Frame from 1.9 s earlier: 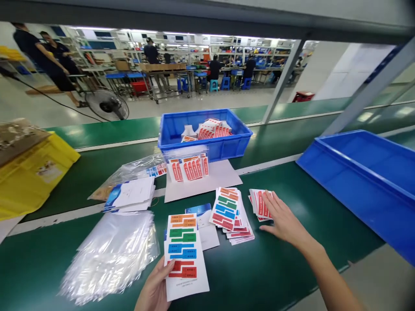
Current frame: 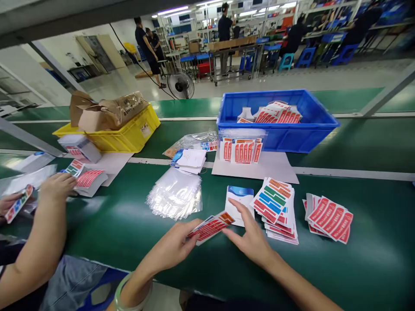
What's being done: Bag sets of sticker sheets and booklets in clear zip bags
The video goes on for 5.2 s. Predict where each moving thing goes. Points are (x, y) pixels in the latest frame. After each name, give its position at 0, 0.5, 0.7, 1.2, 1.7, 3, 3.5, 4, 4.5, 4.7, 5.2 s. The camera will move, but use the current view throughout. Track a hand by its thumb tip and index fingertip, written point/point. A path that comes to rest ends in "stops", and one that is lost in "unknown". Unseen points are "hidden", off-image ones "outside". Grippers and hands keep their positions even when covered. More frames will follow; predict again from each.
white and blue booklet: (211, 230) (208, 234) (201, 240) (208, 226) (209, 228) (204, 237) (208, 233) (241, 218) (251, 237) (247, 237) (242, 239)
red sticker sheet: (209, 229) (208, 233) (207, 235) (206, 241) (206, 246) (213, 254) (211, 250) (235, 235) (245, 250) (243, 256) (238, 259)
clear zip bag: hidden hidden (179, 195) (178, 196) (193, 215) (202, 226) (191, 240) (185, 238) (197, 237) (195, 240) (194, 241)
left hand: (203, 234)/(211, 233) (195, 223)/(196, 221) (187, 201)/(187, 199) (175, 202)/(177, 199) (197, 233)/(198, 239) (204, 247)/(204, 257) (204, 259)/(208, 261) (190, 243)/(192, 253) (214, 243)/(216, 251) stops
right hand: (226, 230)/(228, 205) (211, 235)/(206, 236) (213, 242)/(205, 240) (217, 238)/(218, 215) (211, 239)/(204, 241) (213, 248)/(218, 260) (217, 243)/(218, 254) (248, 239)/(243, 233) (254, 251)/(247, 242) (251, 256)/(243, 247) (248, 253)/(240, 248)

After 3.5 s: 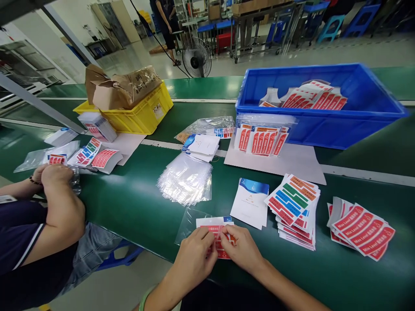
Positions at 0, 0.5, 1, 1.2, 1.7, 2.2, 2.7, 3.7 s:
white and blue booklet: (215, 223) (252, 215) (260, 233) (255, 233) (250, 233) (248, 234) (248, 234) (244, 231)
red sticker sheet: (217, 242) (246, 233) (252, 248) (249, 253) (244, 254) (242, 255) (243, 256) (237, 247)
left hand: (210, 246)/(213, 250) (197, 231)/(198, 241) (220, 233)/(222, 241) (222, 235)/(223, 242) (221, 234)/(223, 240) (222, 232)/(223, 237) (221, 231)/(224, 233) (223, 235)/(224, 240)
right hand: (223, 233)/(224, 244) (258, 238)/(252, 230) (262, 249)/(255, 237) (259, 253)/(250, 242) (256, 250)/(247, 241) (255, 250)/(244, 244) (255, 252)/(243, 244) (251, 249)/(242, 239)

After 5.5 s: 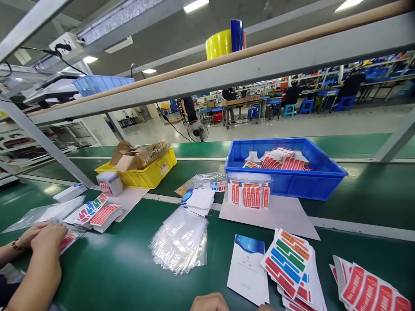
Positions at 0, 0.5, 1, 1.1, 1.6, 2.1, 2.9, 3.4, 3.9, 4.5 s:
clear zip bag: hidden hidden outside (243, 308) hidden hidden hidden hidden hidden hidden
white and blue booklet: (248, 269) (248, 269) (248, 269) (248, 269) (243, 270) (231, 272) (236, 285) (229, 288) (234, 284) (243, 279)
multicolored sticker sheet: (287, 262) (287, 262) (287, 262) (287, 262) (287, 262) (287, 262) (261, 261) (223, 283) (227, 282) (228, 254)
red sticker sheet: (375, 292) (375, 292) (375, 292) (375, 292) (375, 292) (375, 292) (375, 292) (373, 293) (375, 295) (230, 290)

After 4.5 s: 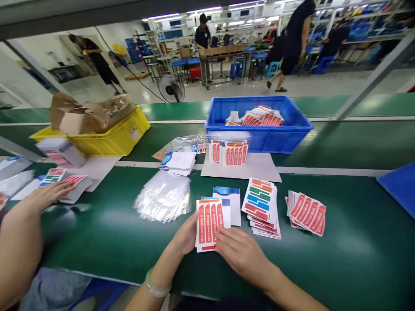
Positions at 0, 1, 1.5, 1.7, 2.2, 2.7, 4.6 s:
white and blue booklet: (221, 216) (184, 241) (184, 241) (185, 241) (186, 247) (202, 224) hidden
red sticker sheet: (210, 225) (182, 245) (182, 246) (185, 245) (193, 243) (199, 241) hidden
clear zip bag: hidden hidden hidden hidden (169, 194) (166, 195) (184, 231)
right hand: (226, 250)/(217, 244) (195, 245)/(188, 247) (196, 246)/(188, 248) (198, 246)/(189, 247) (199, 255)/(187, 247) (209, 234)/(217, 213) unknown

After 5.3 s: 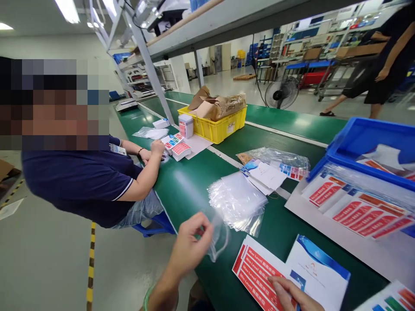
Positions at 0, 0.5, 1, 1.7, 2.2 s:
white and blue booklet: hidden (272, 244) (316, 271) (291, 296) (279, 274)
red sticker sheet: hidden (260, 264) (293, 281) (277, 309) (273, 297)
clear zip bag: (218, 236) (225, 240) (196, 209) (231, 249) (236, 243)
left hand: (214, 231)/(210, 243) (225, 232)/(224, 238) (195, 222)/(190, 227) (256, 268)/(255, 277) (256, 273)/(255, 282)

